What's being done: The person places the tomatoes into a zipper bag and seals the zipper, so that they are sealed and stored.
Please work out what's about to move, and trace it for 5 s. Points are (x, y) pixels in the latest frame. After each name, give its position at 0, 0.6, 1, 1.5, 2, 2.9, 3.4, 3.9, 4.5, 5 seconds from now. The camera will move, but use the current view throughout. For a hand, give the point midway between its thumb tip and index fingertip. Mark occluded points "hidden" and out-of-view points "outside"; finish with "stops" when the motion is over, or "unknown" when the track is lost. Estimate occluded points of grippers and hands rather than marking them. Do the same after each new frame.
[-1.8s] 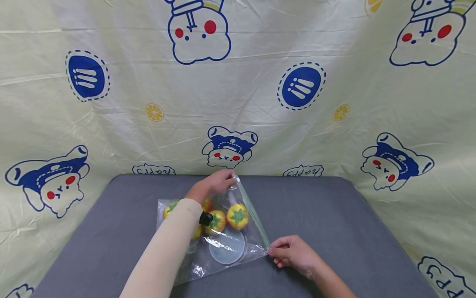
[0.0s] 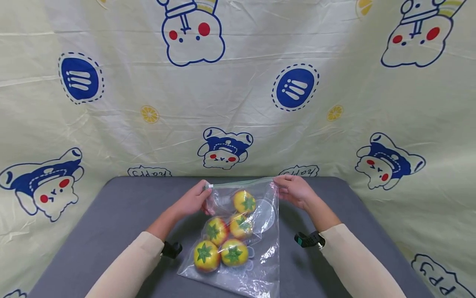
left hand: (220, 190) (217, 184) (213, 180) (212, 177) stops
right hand: (281, 180) (280, 175) (281, 176) (278, 172) (278, 175) (277, 172) (258, 165) (238, 167) (225, 169) (217, 172)

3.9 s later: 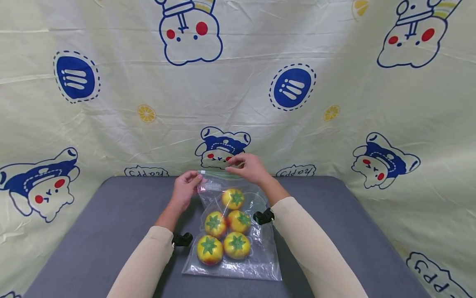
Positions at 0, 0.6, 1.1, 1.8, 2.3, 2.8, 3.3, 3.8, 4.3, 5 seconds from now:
right hand: (235, 167) (222, 168) (215, 172) (213, 175) (214, 176) (217, 176) (221, 178) (226, 178) (232, 179) (242, 178)

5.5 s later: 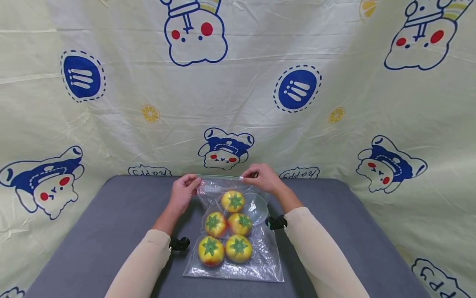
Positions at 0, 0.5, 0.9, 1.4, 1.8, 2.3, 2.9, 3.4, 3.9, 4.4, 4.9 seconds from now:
right hand: (250, 179) (255, 179) (260, 179) (266, 179) (270, 178) (275, 178) (278, 178) (280, 178) (277, 177) (275, 181) (276, 181)

